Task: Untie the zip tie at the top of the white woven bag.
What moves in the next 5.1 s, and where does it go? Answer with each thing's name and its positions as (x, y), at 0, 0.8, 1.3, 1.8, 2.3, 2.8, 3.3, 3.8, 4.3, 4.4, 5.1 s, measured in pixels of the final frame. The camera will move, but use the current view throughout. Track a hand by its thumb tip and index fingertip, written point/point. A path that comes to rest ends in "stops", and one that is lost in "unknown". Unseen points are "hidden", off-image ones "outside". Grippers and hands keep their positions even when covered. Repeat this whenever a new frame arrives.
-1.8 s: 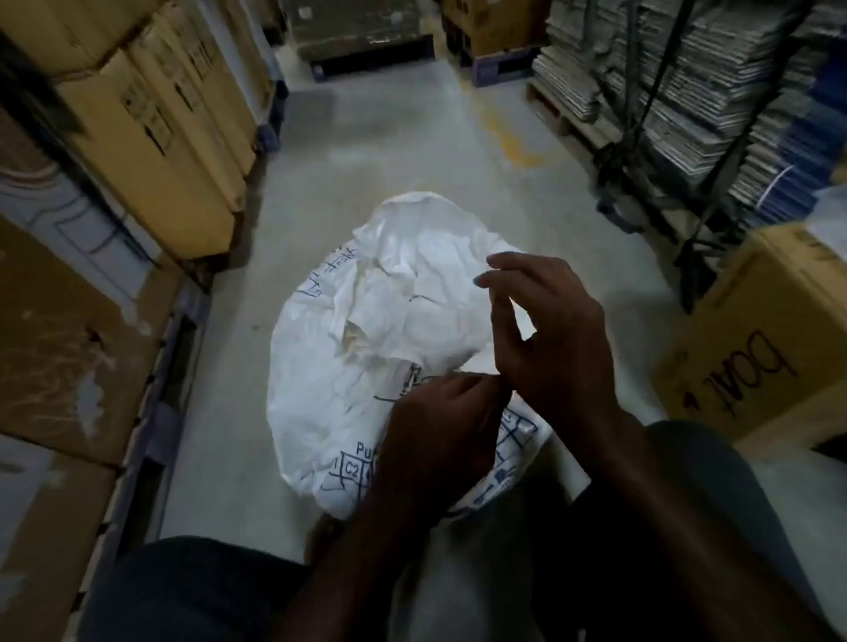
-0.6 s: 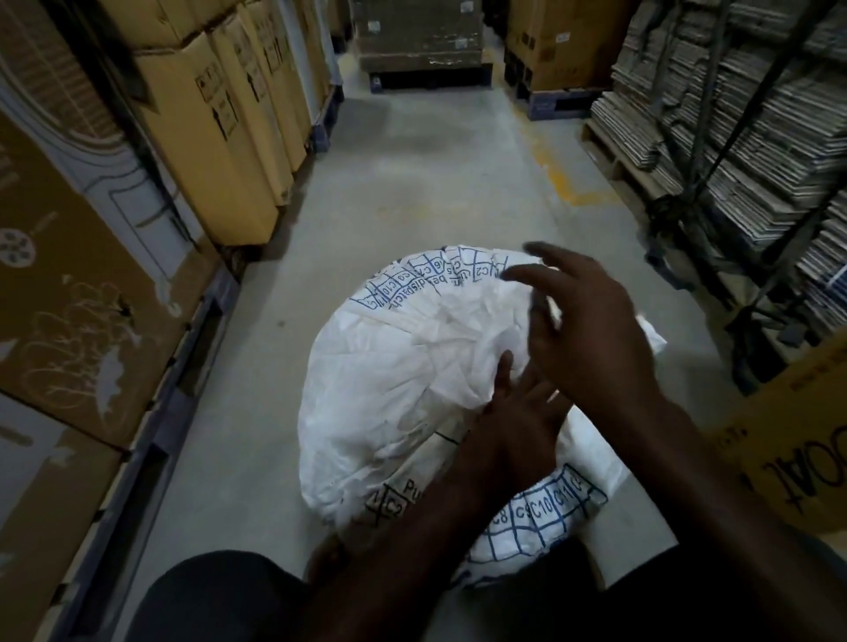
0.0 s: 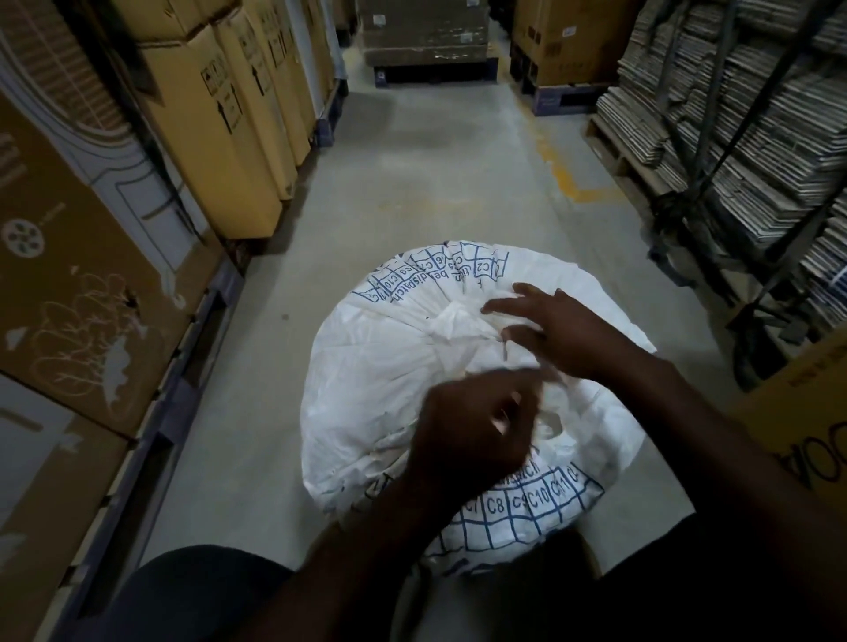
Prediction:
left hand: (524, 382)/(545, 369) (488, 396)/(509, 352) (467, 354)/(461, 292) (523, 406)/(496, 310) (466, 333)/(441, 337) (471, 314)/(407, 235) (417, 333)/(463, 292) (449, 352)/(475, 335) (453, 359)/(482, 344) (459, 354)/(481, 343) (482, 341)/(480, 334)
right hand: (508, 328)/(483, 305) (536, 368)/(507, 364) (542, 454)/(539, 317) (513, 322)/(511, 283) (546, 371)/(540, 295) (468, 301)/(462, 285) (541, 311)/(534, 292) (509, 348)/(501, 332) (498, 344)/(495, 338) stops

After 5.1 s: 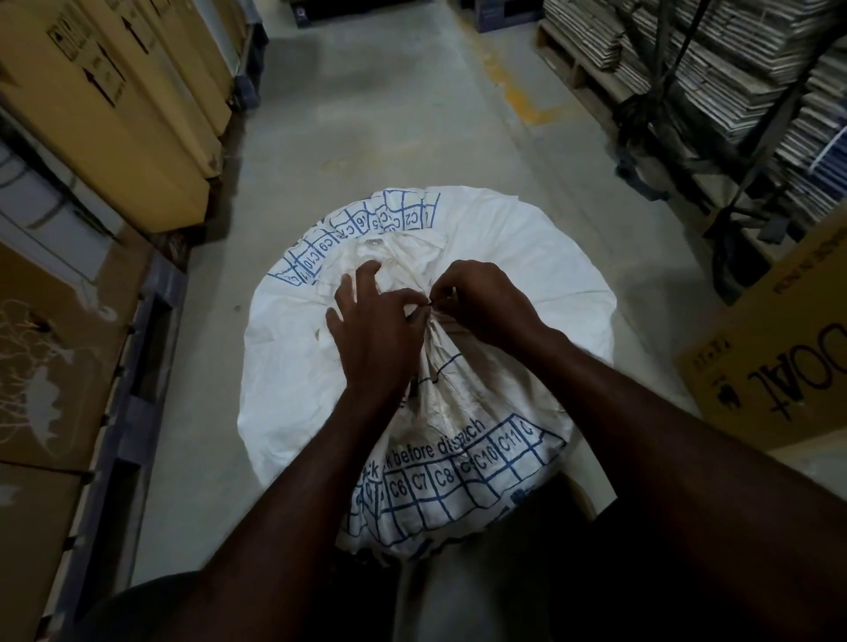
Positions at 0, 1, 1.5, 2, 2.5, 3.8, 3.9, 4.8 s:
white woven bag: (426, 364) (426, 369) (425, 368) (426, 370) (426, 370) (427, 336) stops
left hand: (425, 307)/(422, 299) (414, 302)/(414, 295) (420, 300)/(418, 293) (420, 304)/(417, 297) (412, 291)/(415, 296) (751, 292)/(762, 288) (818, 276)/(807, 266) outside
right hand: (443, 303)/(438, 301) (449, 296)/(447, 290) (458, 292)/(440, 278) (466, 278)/(457, 277) (443, 294)/(444, 293) (836, 275)/(837, 222) outside outside

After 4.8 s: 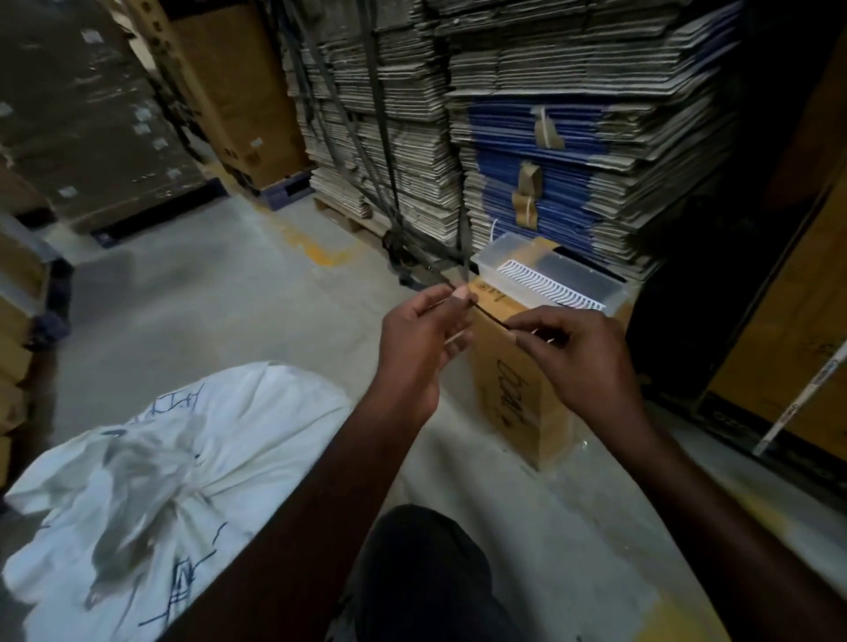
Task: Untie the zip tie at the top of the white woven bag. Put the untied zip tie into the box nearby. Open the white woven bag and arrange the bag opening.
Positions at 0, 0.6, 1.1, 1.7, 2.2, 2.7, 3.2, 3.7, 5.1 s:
white woven bag: (192, 516) (192, 516) (192, 516) (192, 516) (192, 516) (192, 516) (150, 572) (141, 581) (170, 571)
black zip tie: (482, 310) (540, 265) hidden hidden hidden hidden hidden hidden hidden
left hand: (461, 291)/(460, 287) (525, 256)/(513, 245) (494, 279)/(493, 268) (429, 321)/(430, 312) (132, 575)/(119, 565) (70, 576)/(69, 564) (144, 545)/(128, 512) (187, 518)/(150, 479) (135, 556)/(134, 557)
right hand: (512, 335)/(506, 323) (566, 273)/(558, 275) (565, 288)/(558, 287) (479, 318)/(459, 304) (177, 524)/(151, 511) (136, 516)/(89, 504) (165, 491)/(163, 485) (186, 495)/(183, 476) (225, 485)/(192, 466)

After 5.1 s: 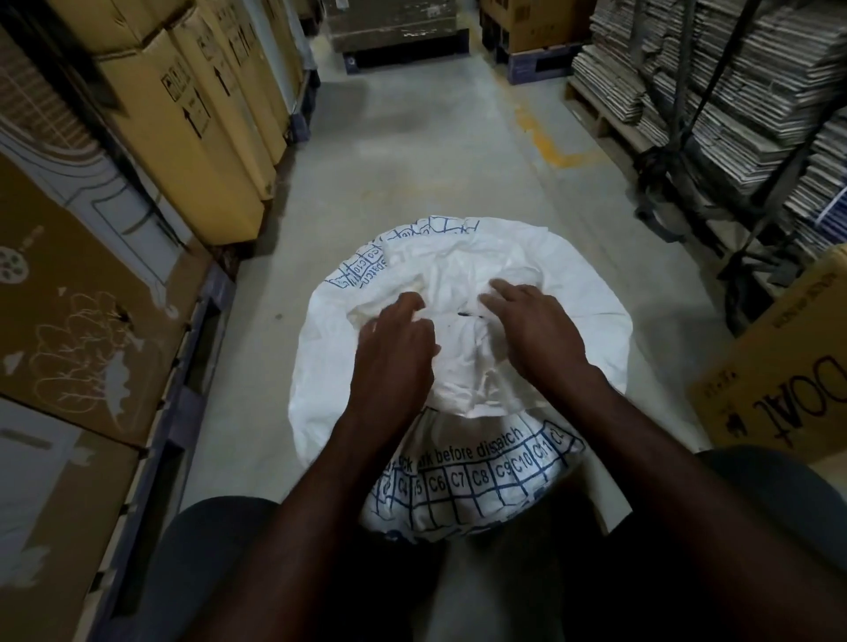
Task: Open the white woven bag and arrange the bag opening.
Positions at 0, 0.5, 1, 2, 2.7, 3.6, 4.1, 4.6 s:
white woven bag: (458, 376) (457, 377) (459, 370) (470, 353) (471, 371) (470, 358) (469, 361) (464, 350)
left hand: (426, 346)/(424, 346) (426, 424)/(429, 393) (459, 303)/(481, 280) (452, 314)/(460, 239) (451, 298)/(459, 231) (357, 308)/(395, 261) (405, 319)/(441, 279) (369, 319)/(388, 258)
right hand: (515, 327)/(486, 292) (533, 303)/(519, 279) (456, 353)/(448, 336) (475, 344)/(448, 314) (479, 374)/(453, 367) (545, 291)/(534, 248) (489, 267)/(454, 229) (484, 248)/(478, 213)

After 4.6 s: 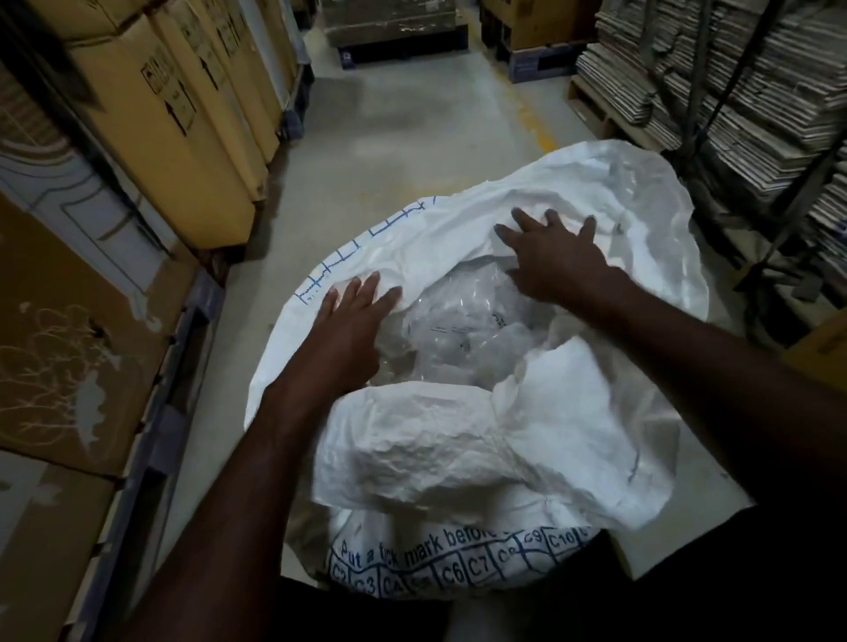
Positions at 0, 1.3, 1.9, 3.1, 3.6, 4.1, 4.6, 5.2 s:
white woven bag: (474, 371) (491, 400) (505, 416) (534, 470) (528, 501) (517, 510) (509, 515) (522, 480)
left hand: (375, 348)/(397, 278) (414, 478)/(406, 372) (460, 405)/(467, 355) (537, 554)/(542, 521) (528, 591)/(518, 506) (502, 581)/(503, 474) (453, 515)/(461, 487) (508, 567)/(495, 503)
right hand: (507, 267)/(499, 227) (634, 393)/(597, 364) (624, 362)/(597, 350) outside/(569, 577) (643, 541)/(607, 483) (595, 560)/(571, 486) outside/(570, 563) (552, 545)/(538, 474)

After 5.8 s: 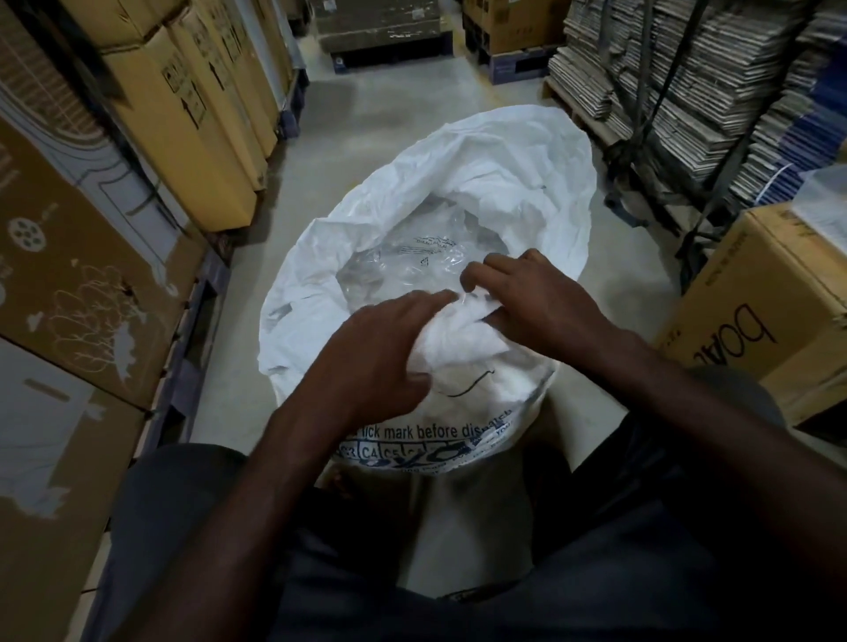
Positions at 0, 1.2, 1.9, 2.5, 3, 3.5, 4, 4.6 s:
white woven bag: (429, 294) (434, 297) (441, 287) (439, 283) (444, 279) (453, 304) (447, 296) (439, 287)
left hand: (431, 377)/(449, 296) (424, 327)/(429, 272) (502, 317)/(473, 301) (514, 313)/(483, 301) (541, 349)/(489, 341) (532, 246)/(548, 219) (558, 173)/(526, 183) (573, 183)/(560, 165)
right hand: (482, 306)/(470, 288) (527, 257)/(518, 236) (531, 265)/(519, 252) (549, 243)/(586, 230) (568, 209)/(551, 207) (547, 257)/(585, 208) (569, 241)/(615, 191) (577, 240)/(572, 227)

